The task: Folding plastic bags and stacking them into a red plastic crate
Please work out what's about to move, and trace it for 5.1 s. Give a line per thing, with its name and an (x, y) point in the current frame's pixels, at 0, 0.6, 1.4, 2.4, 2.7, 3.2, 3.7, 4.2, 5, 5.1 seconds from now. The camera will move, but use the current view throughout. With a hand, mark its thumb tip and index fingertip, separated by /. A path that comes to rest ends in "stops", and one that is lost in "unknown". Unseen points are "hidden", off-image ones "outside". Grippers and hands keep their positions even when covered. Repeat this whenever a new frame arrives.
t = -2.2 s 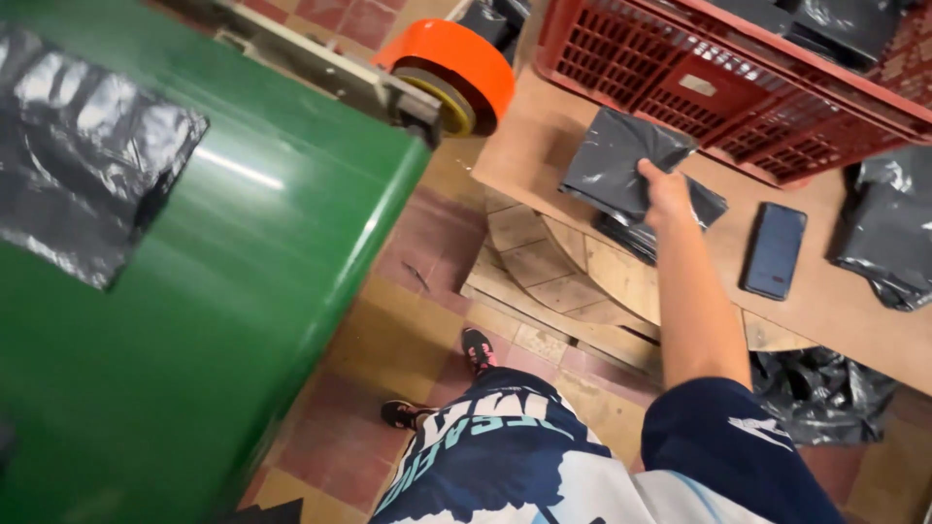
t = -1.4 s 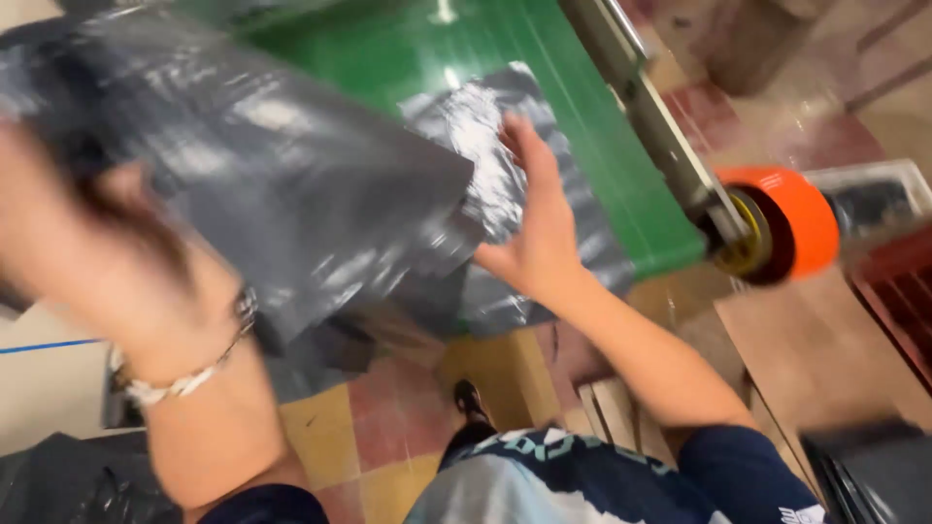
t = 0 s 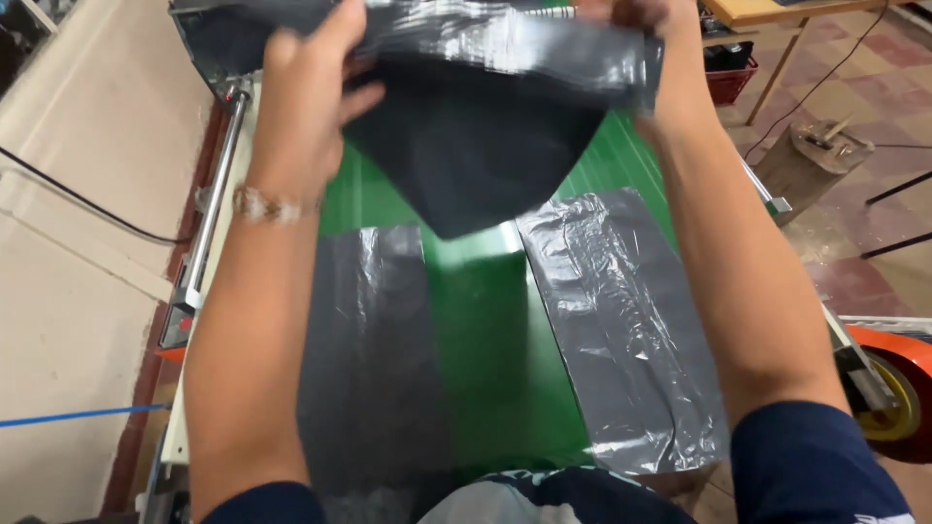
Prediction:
dark gray plastic bag: (466, 102) (524, 370) (514, 298) (517, 316) (516, 314) (518, 313) (516, 316) (513, 350) (539, 366) (541, 368)
left hand: (356, 14)/(339, 30) (451, 491)/(451, 489) (447, 332)/(450, 345) (442, 393)/(435, 393) (448, 343)/(436, 357) (522, 342)/(510, 302) (507, 317)/(503, 308) (436, 333)/(428, 328) (534, 334)/(534, 362) (529, 308)/(534, 360)
right hand: (620, 13)/(606, 21) (578, 477)/(578, 464) (564, 268)/(567, 283) (603, 380)/(615, 348) (601, 350)/(618, 326) (557, 282)/(554, 245) (548, 272)/(549, 253) (587, 385)/(575, 367) (535, 414)/(518, 403) (530, 426)/(525, 396)

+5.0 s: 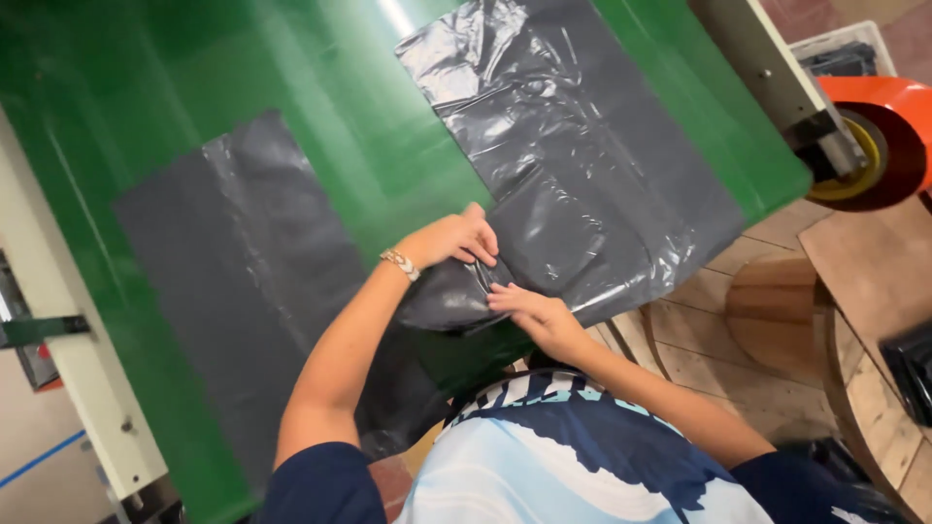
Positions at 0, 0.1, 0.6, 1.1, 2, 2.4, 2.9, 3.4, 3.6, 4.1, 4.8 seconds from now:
dark gray plastic bag: (502, 259) (505, 260) (500, 265) (528, 236) (396, 228) stops
glossy dark gray plastic bag: (575, 146) (575, 146) (575, 146) (575, 146) (584, 153) (564, 70) (515, 78) (539, 86) (544, 103) (567, 89) (612, 95)
left hand: (485, 219)/(494, 249) (470, 191)/(494, 245) (486, 210)/(498, 239) (481, 200)/(483, 218) (544, 331)/(570, 250) (524, 123)/(517, 112) (446, 56)/(424, 41) (396, 101)/(443, 118) (456, 118)/(433, 131) (547, 163)/(535, 170) (585, 91)/(560, 78)
right hand: (513, 312)/(492, 307) (511, 326)/(496, 298) (478, 342)/(460, 293) (555, 262)/(530, 255) (653, 285)/(654, 283) (597, 95)/(596, 79) (538, 4)/outside (613, 32)/(612, 23) (626, 84)/(619, 81) (565, 174)/(548, 127) (635, 108)/(645, 103)

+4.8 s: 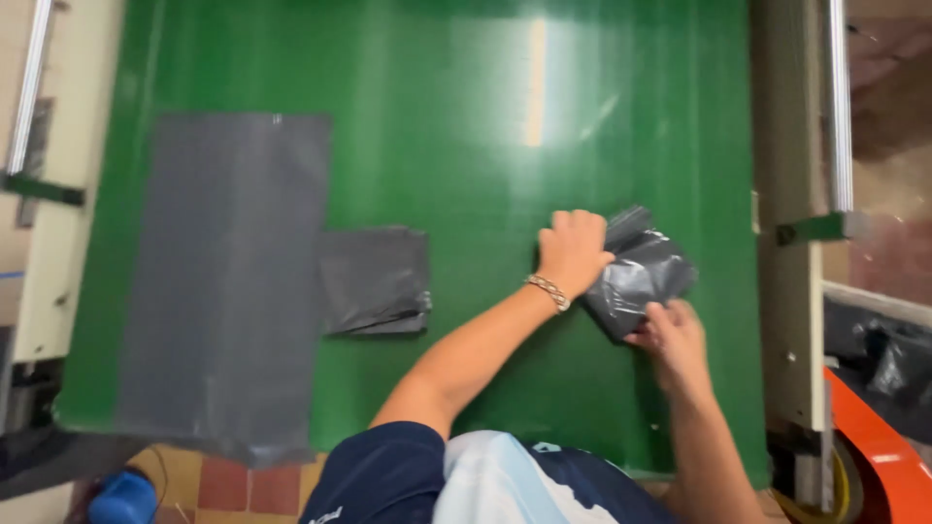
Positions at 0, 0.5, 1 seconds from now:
glossy dark gray plastic bag: (635, 274) (547, 310) (389, 262)
left hand: (609, 258)/(593, 234) (375, 244)/(370, 225) (89, 411)/(73, 418)
right hand: (648, 300)/(664, 297) (577, 301)/(572, 293) (398, 269)/(413, 259)

